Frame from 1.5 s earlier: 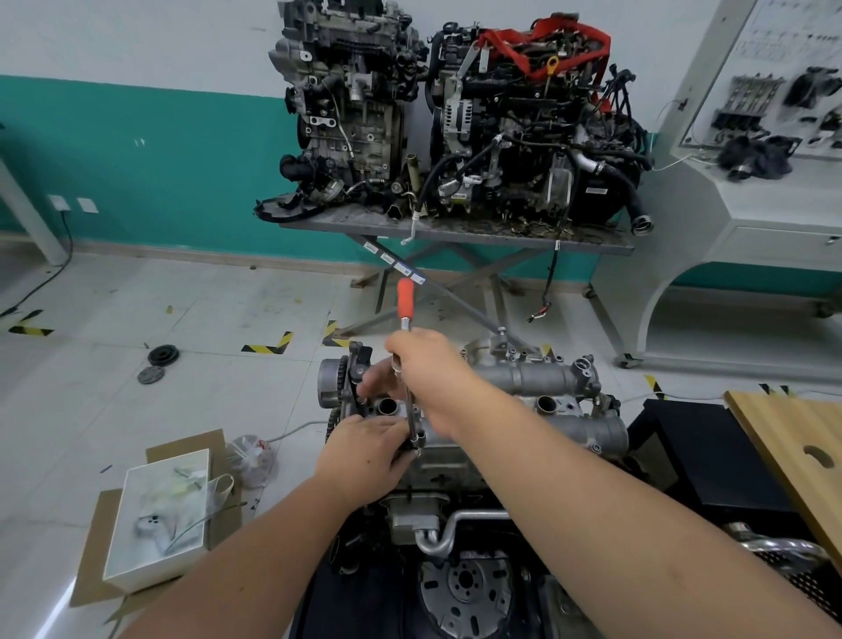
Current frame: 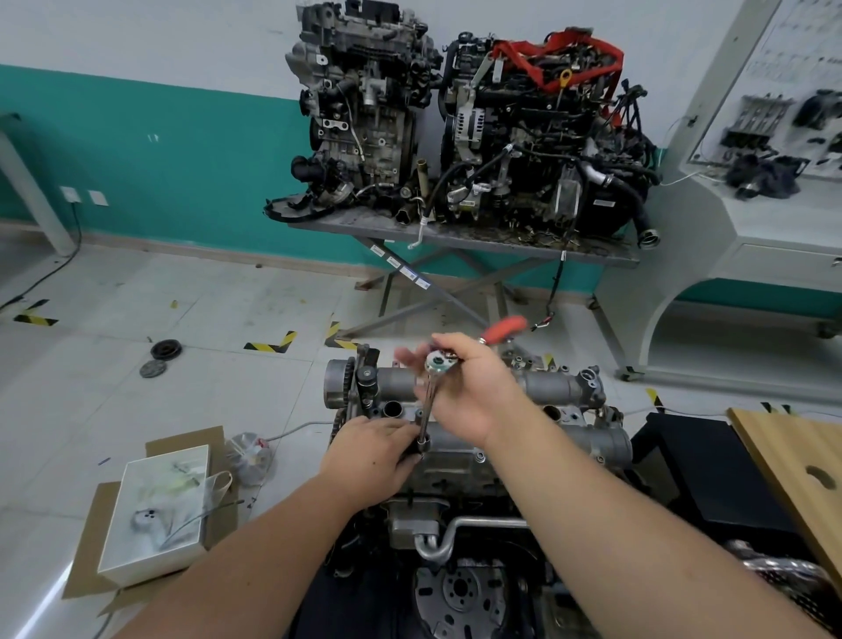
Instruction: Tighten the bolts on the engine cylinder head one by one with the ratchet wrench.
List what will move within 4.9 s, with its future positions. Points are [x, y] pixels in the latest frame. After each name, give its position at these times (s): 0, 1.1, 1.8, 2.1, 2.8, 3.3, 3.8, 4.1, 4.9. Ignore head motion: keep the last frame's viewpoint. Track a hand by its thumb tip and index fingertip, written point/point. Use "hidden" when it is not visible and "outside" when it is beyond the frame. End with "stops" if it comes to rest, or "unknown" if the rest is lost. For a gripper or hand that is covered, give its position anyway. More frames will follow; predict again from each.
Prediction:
ratchet wrench with red handle: [476, 343] [410, 332] [387, 410] [367, 355] [448, 380] [373, 361] [486, 348] [435, 398] [397, 334]
right hand: [425, 336]/[421, 344] [401, 357]/[404, 371] [392, 368]/[368, 355] [372, 346]/[401, 359] [411, 341]/[401, 321] [379, 352]/[399, 351] [427, 332]/[429, 333] [407, 351]/[396, 331] [405, 342]/[421, 363]

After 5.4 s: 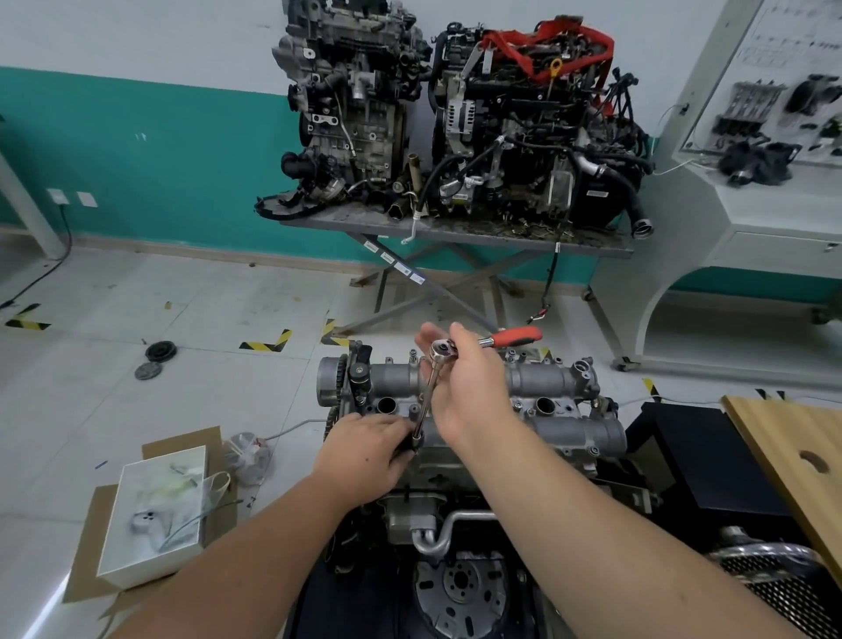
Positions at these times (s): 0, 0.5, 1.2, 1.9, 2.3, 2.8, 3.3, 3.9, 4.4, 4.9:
ratchet wrench with red handle: [485, 341] [424, 383] [383, 331] [370, 363] [383, 329] [415, 325] [405, 330] [459, 349] [381, 388] [374, 334]
left hand: [408, 457]/[409, 435] [406, 450]/[401, 442] [408, 457]/[407, 440] [412, 453]/[412, 434] [409, 453]/[410, 437] [409, 455]/[411, 434] [408, 457]/[408, 437] [408, 457]/[400, 443] [414, 452]/[410, 436] [423, 442]/[420, 427]
right hand: [449, 328]/[445, 329] [396, 360]/[385, 340] [388, 335]/[389, 359] [389, 364]/[381, 370] [382, 327]/[382, 352] [423, 342]/[399, 339] [418, 354]/[396, 347] [412, 326]/[403, 322] [403, 364]/[401, 360] [390, 357]/[391, 373]

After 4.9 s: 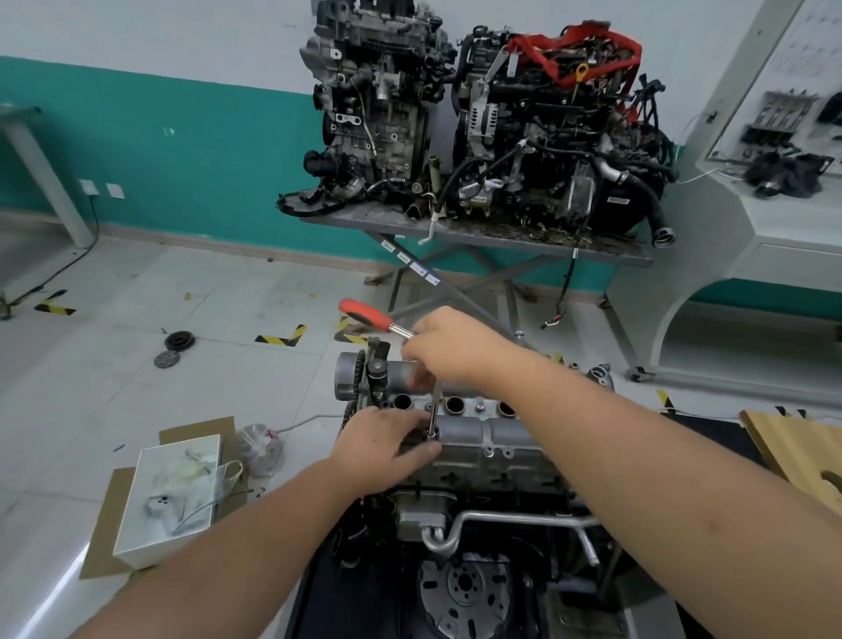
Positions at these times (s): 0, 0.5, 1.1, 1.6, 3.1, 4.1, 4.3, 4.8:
ratchet wrench with red handle: [397, 329] [459, 318] [448, 390] [385, 349] [379, 336] [430, 365] [368, 347] [465, 320]
left hand: [439, 439]/[436, 424] [476, 351]/[446, 337] [491, 371]/[473, 362] [427, 332]/[432, 334] [416, 313]/[439, 327] [451, 331]/[458, 318] [389, 312]/[422, 311] [469, 349]/[469, 363]
right hand: [411, 353]/[412, 369] [402, 369]/[406, 366] [434, 429]/[433, 396] [423, 413]/[428, 417] [420, 416]/[432, 416] [416, 391]/[413, 379] [423, 412]/[420, 411] [415, 422]/[434, 434]

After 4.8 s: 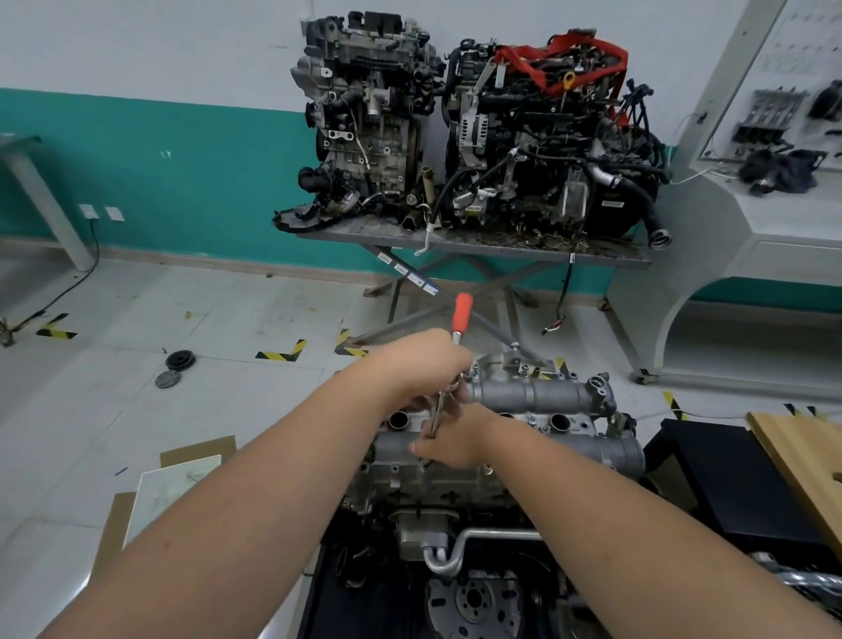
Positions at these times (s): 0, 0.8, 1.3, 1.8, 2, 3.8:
ratchet wrench with red handle: [457, 336] [392, 391] [424, 335] [511, 405] [481, 403] [389, 345]
left hand: [461, 367]/[462, 381] [419, 340]/[460, 353] [447, 348]/[452, 366] [501, 386]/[480, 385] [503, 374]/[463, 378] [410, 335]/[428, 351]
right hand: [411, 442]/[431, 453] [432, 434]/[424, 418] [413, 439]/[433, 448] [415, 389]/[407, 408] [510, 395]/[477, 372] [423, 440]/[436, 439]

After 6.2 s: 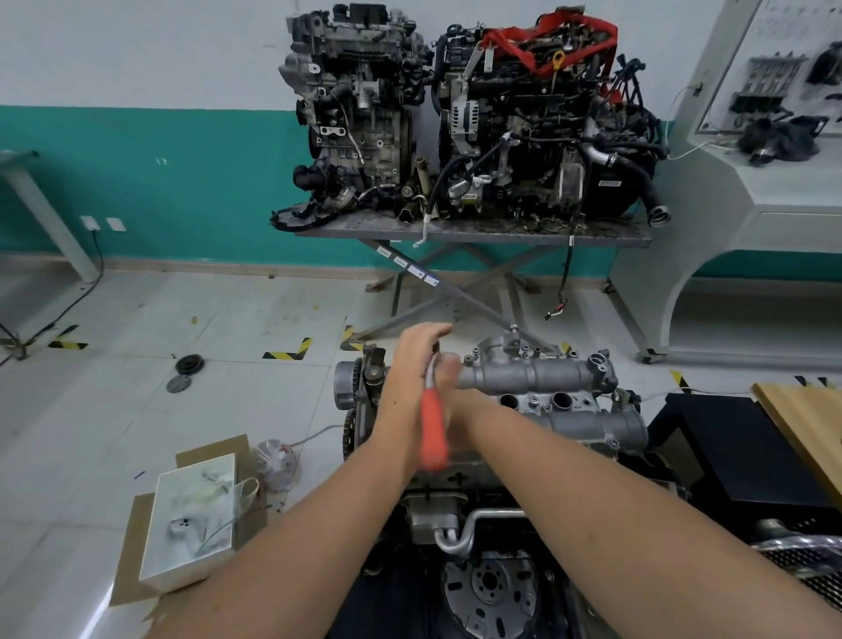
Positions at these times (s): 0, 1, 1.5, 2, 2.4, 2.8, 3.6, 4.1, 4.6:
ratchet wrench with red handle: [430, 386] [460, 330] [427, 391] [395, 337] [445, 326] [471, 378] [425, 322] [465, 390] [398, 334]
left hand: [450, 330]/[461, 328] [456, 334]/[442, 349] [447, 345]/[465, 334] [439, 330]/[447, 359] [448, 334]/[434, 344] [498, 356]/[454, 362] [450, 335]/[454, 354] [489, 363]/[455, 372] [427, 323]/[445, 334]
right hand: [425, 418]/[424, 416] [418, 420]/[432, 424] [427, 427]/[429, 405] [426, 421]/[436, 429] [425, 421]/[430, 421] [428, 406]/[427, 392] [418, 424]/[436, 435] unknown

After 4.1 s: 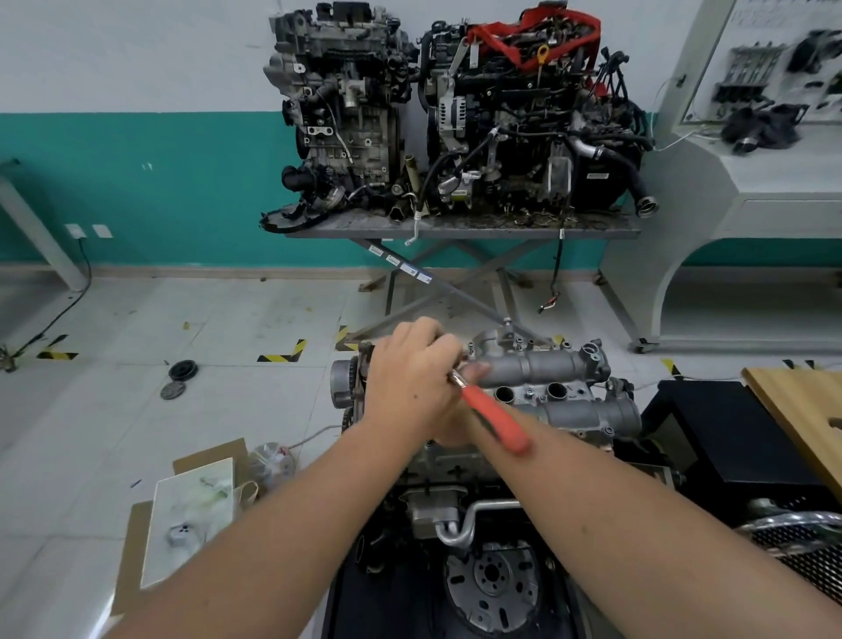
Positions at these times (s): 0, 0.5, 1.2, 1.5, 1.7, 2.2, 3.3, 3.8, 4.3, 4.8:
ratchet wrench with red handle: [460, 382] [392, 331] [470, 359] [412, 378] [363, 368] [430, 324] [430, 323] [461, 373] [366, 340] [391, 326]
left hand: [484, 355]/[450, 365] [421, 318]/[439, 328] [473, 346]/[445, 351] [433, 325]/[444, 330] [393, 327]/[417, 329] [431, 351]/[435, 363] [453, 344]/[455, 358] [489, 353]/[451, 353] [404, 325]/[427, 336] [420, 339]/[422, 343]

